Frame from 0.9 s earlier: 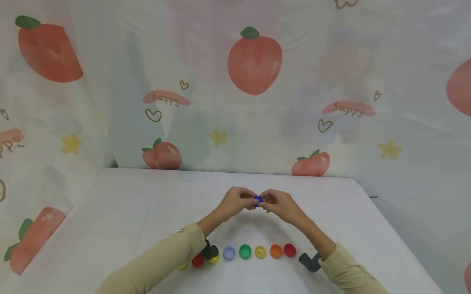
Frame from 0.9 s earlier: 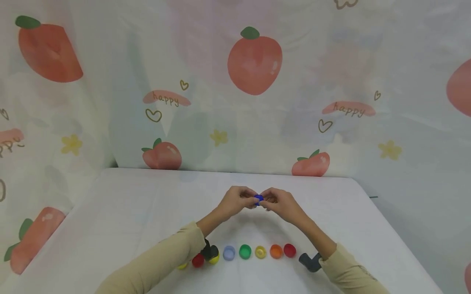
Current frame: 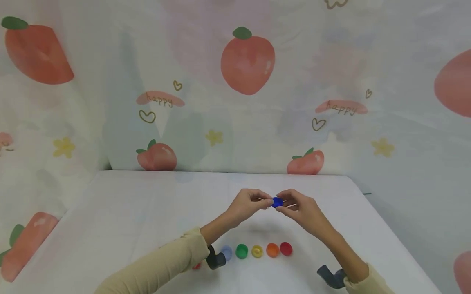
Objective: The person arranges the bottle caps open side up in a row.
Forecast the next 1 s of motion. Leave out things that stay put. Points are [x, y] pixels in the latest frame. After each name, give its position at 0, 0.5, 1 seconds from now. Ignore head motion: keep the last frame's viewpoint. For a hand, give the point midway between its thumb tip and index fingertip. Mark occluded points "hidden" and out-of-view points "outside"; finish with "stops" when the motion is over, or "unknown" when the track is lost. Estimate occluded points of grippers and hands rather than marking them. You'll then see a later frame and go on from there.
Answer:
dark blue bottle cap: [277, 202] [289, 223] [296, 239]
left hand: [281, 201] [290, 219] [299, 232]
right hand: [285, 203] [294, 223] [303, 240]

